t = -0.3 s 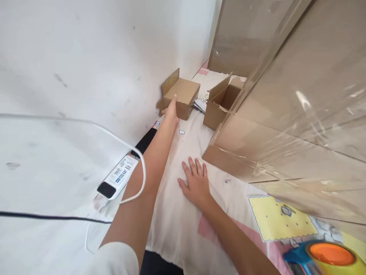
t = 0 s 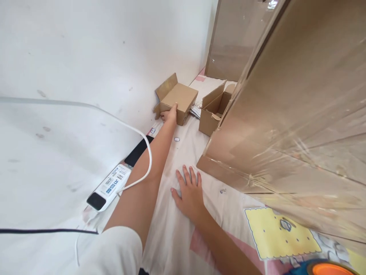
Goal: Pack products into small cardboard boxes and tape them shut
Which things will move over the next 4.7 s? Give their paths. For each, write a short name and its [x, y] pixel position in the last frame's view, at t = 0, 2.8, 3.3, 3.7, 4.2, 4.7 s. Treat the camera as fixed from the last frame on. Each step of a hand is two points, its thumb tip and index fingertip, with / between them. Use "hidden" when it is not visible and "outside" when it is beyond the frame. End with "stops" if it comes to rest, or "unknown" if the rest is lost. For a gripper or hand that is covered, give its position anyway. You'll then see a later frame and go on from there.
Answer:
small brown cardboard box: [178, 101] hidden outside [241, 267] [241, 246] outside
white Super Meal pouch: hidden [227, 267] [230, 235] [229, 226] [232, 221] [228, 233]
left hand: [178, 102]/[164, 107] [162, 221]/[158, 193] [208, 228]/[220, 221] [207, 212]/[212, 204] [210, 213]/[217, 198] unknown

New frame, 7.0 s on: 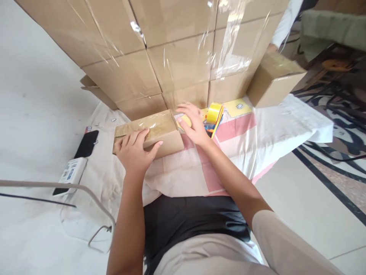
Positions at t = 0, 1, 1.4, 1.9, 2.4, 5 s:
small brown cardboard box: [150, 136] [146, 140] [142, 148] stops
orange and blue tape dispenser with yellow roll: [213, 120] [209, 128] [199, 159] [203, 154] [211, 149] [225, 153]
left hand: [160, 141]/[150, 130] [158, 135]/[153, 130] [196, 155]/[184, 124] [196, 162]/[196, 139] [204, 167]/[206, 171] [218, 169]/[215, 176]
right hand: [183, 116]/[181, 109] [205, 119]/[207, 115] [187, 158]/[190, 141] unknown

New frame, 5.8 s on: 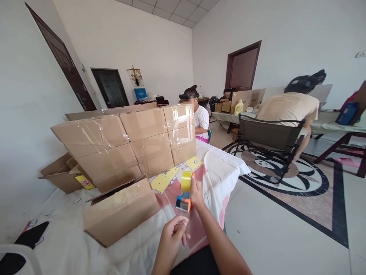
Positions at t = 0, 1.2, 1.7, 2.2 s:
orange and blue tape dispenser with yellow roll: [185, 191] [189, 201] [186, 210] [187, 202]
strip of clear tape: hidden [185, 236] [183, 253] [179, 259]
left hand: [187, 215]/[189, 222] [184, 249]/[185, 235] [181, 247]/[183, 232] [182, 249]/[187, 240]
right hand: [193, 176]/[188, 188] [187, 192]/[187, 201] [190, 195]/[191, 204] [193, 195]/[194, 203]

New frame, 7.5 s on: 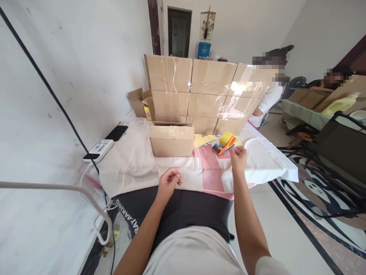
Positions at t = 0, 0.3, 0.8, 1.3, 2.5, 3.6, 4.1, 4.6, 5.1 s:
strip of clear tape: hidden [182, 176] [190, 138] [186, 129] [182, 129] hidden hidden hidden hidden
left hand: [181, 174]/[180, 170] [182, 178]/[184, 175] [173, 151]/[173, 144] [173, 134]/[175, 122] [182, 140]/[177, 124] [184, 144]/[185, 135] stops
right hand: [226, 148]/[229, 148] [182, 174]/[180, 173] [196, 135]/[196, 137] [186, 128]/[186, 128] unknown

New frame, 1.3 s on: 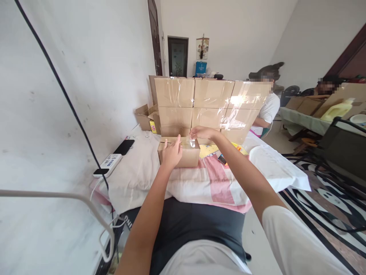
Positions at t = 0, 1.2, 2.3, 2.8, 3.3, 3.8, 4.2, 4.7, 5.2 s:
left hand: [180, 147]/[181, 136] [188, 152]/[183, 137] [190, 157]/[191, 148] stops

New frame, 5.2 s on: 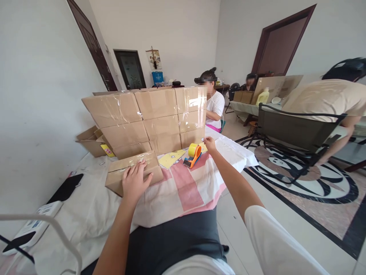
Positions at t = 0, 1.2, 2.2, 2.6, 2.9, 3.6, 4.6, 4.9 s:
right hand: [203, 137]/[203, 140] [209, 134]/[208, 137] [205, 144]/[205, 145] [202, 148]/[204, 147] stops

